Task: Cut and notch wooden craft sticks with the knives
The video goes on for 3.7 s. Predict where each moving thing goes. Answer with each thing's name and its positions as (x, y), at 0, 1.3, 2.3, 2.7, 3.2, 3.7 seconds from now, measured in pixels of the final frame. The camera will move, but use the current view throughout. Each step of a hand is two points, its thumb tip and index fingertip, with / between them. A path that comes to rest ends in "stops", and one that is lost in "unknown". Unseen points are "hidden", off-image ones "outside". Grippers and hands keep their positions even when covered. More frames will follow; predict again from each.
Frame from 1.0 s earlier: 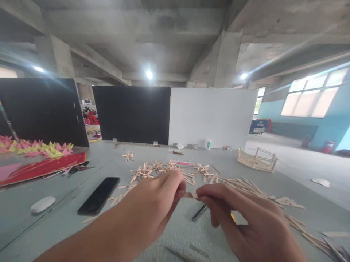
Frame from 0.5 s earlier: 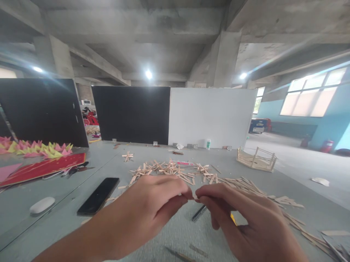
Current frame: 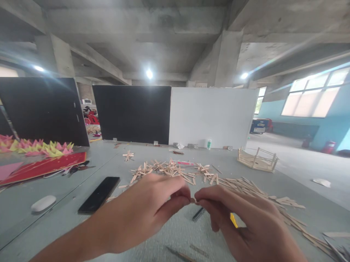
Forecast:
wooden craft stick with pen marking: (192, 200) (195, 205) (195, 204) (186, 170) (162, 232) (157, 240)
slim gold craft knife: (182, 256) (182, 256) (182, 256) (182, 256) (187, 241) (175, 239)
left hand: (188, 199)/(187, 208) (191, 199)/(184, 238) (191, 197)/(182, 238) (179, 171)/(171, 199) (158, 226)/(152, 249) (156, 237)/(152, 249)

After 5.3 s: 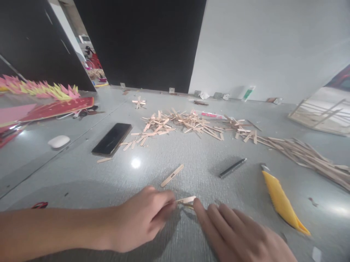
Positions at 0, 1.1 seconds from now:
wooden craft stick with pen marking: (181, 201) (180, 188)
left hand: (173, 208)/(161, 220) (173, 194)/(166, 213)

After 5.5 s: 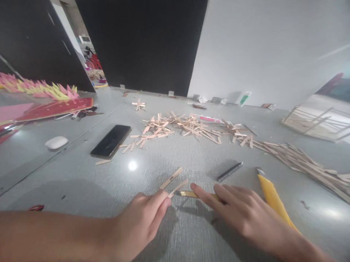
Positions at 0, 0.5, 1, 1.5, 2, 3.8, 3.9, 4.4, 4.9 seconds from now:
wooden craft stick with pen marking: (175, 191) (174, 189) (172, 185) (174, 178) (182, 181) (179, 178) (179, 178) (189, 171) (179, 182)
slim gold craft knife: (196, 195) (197, 192) (196, 201) (198, 185) (197, 190) (199, 196) (202, 193) (205, 185) (197, 195)
left hand: (163, 200)/(161, 218) (167, 199)/(167, 213) (171, 204)/(167, 217) (162, 180)/(153, 194) (163, 184)/(161, 191) (172, 192)/(160, 213) (172, 190)/(159, 212) (167, 186)/(159, 204) (180, 198)/(179, 193)
right hand: (221, 205)/(196, 188) (223, 195)/(197, 176) (217, 225)/(196, 190) (217, 203)/(200, 181) (218, 208)/(201, 186) (232, 245)/(217, 202) (229, 229)/(215, 195) (220, 201)/(201, 176) (216, 208)/(193, 186)

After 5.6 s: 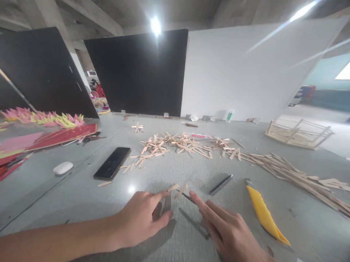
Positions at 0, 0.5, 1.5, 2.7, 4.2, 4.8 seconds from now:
wooden craft stick with pen marking: (180, 191) (181, 192) (181, 199) (187, 198) (173, 197) (176, 204)
slim gold craft knife: (194, 202) (194, 202) (193, 206) (197, 205) (191, 205) (196, 219)
left hand: (168, 211)/(173, 198) (160, 199)/(169, 192) (159, 200)/(168, 191) (161, 200)/(170, 193) (161, 187)/(159, 207) (169, 211)/(161, 230)
right hand: (206, 214)/(188, 194) (211, 214)/(191, 193) (213, 220)/(191, 197) (215, 220)/(197, 198) (209, 224)/(191, 202) (214, 240)/(189, 212)

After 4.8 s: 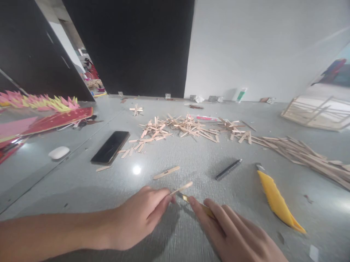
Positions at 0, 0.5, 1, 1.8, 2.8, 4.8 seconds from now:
wooden craft stick with pen marking: (179, 190) (177, 190) (176, 189) (178, 189) (174, 188) (177, 209)
slim gold craft knife: (201, 207) (201, 205) (199, 204) (202, 211) (204, 197) (192, 224)
left hand: (171, 197)/(162, 216) (173, 203)/(161, 220) (172, 205)/(164, 221) (172, 204)/(162, 220) (166, 208)/(167, 223) (180, 230)/(192, 194)
right hand: (220, 228)/(193, 200) (218, 222)/(194, 194) (209, 213)/(189, 191) (219, 216)/(193, 189) (210, 200)/(188, 184) (203, 229)/(188, 232)

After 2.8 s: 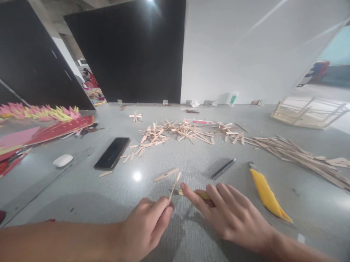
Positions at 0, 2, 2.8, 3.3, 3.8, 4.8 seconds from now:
wooden craft stick with pen marking: (173, 188) (177, 206) (181, 200) (186, 189) (191, 179) (183, 195)
slim gold craft knife: (200, 194) (191, 220) (192, 207) (195, 195) (197, 186) (194, 204)
left hand: (167, 207)/(168, 221) (180, 226)/(189, 191) (174, 217)/(180, 178) (169, 200)/(175, 170) (168, 199)/(176, 171) (171, 194)/(171, 209)
right hand: (206, 196)/(185, 183) (201, 224)/(187, 227) (197, 209)/(188, 213) (202, 204)/(188, 192) (206, 197)/(191, 186) (192, 204)/(204, 230)

